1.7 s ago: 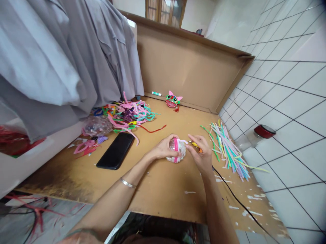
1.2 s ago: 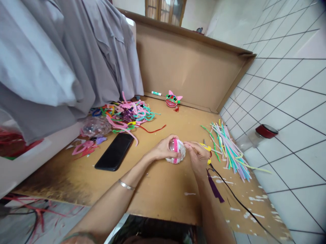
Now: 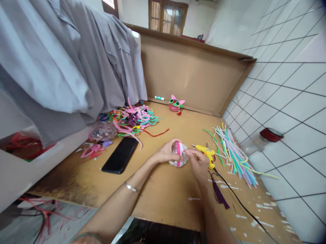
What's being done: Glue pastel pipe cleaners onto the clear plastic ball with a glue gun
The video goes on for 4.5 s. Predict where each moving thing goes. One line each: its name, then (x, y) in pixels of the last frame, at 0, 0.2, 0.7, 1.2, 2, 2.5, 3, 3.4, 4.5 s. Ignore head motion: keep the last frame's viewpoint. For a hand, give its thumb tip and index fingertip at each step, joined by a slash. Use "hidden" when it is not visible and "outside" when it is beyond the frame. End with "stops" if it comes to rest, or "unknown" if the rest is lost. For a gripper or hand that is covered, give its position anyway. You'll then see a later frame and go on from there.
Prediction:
left hand: (181, 160)/(181, 145) (182, 160)/(181, 145) (182, 160)/(181, 144) (183, 159)/(182, 143) (184, 158)/(184, 148) (185, 167)/(185, 148) (182, 164)/(184, 147) stops

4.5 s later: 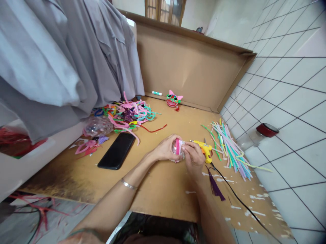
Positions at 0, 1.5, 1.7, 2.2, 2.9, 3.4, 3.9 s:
yellow hot glue gun: (205, 148) (206, 141) (204, 139) (200, 141) stops
right hand: (187, 149)/(181, 148) (204, 146)/(211, 145) (203, 144)/(206, 145) (201, 146)/(203, 147) stops

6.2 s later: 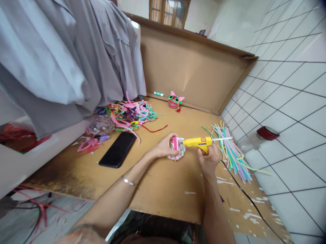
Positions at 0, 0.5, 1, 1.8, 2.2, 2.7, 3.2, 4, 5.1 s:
yellow hot glue gun: (200, 142) (200, 142) (200, 142) (213, 141) (204, 147) (205, 150) stops
right hand: (202, 148)/(202, 148) (203, 148)/(202, 149) (203, 148)/(202, 148) (207, 144)/(215, 148) (203, 147)/(208, 150) (188, 145)/(187, 138) (185, 146)/(182, 146) (184, 148)/(181, 149) (184, 150)/(180, 151)

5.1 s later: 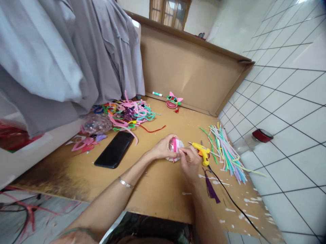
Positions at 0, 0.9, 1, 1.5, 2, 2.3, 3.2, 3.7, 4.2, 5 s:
left hand: (177, 155)/(177, 142) (177, 154)/(178, 140) (177, 154)/(178, 140) (179, 155)/(179, 137) (181, 155)/(182, 142) (180, 155)/(180, 143) (180, 155)/(181, 146) (178, 162)/(181, 145) (178, 157)/(180, 144) (177, 157)/(181, 145)

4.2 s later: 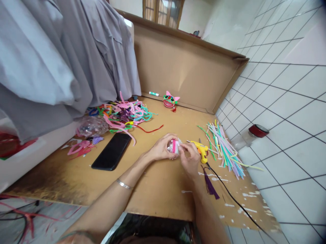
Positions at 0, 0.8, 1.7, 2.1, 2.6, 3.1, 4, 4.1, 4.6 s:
yellow hot glue gun: (201, 148) (201, 148) (201, 148) (201, 148) (201, 148) (201, 148) (199, 147) (199, 146) (199, 140)
left hand: (176, 156)/(178, 142) (175, 156)/(179, 143) (176, 157)/(179, 144) (174, 156)/(178, 143) (174, 154)/(177, 141) (176, 153)/(175, 139) (176, 153)/(175, 139) stops
right hand: (181, 148)/(179, 146) (179, 150)/(177, 144) (183, 147)/(180, 147) (180, 150)/(177, 150) (179, 152)/(175, 148) (181, 152)/(175, 145) (198, 147)/(204, 151) (197, 148)/(204, 151) (198, 144)/(203, 145)

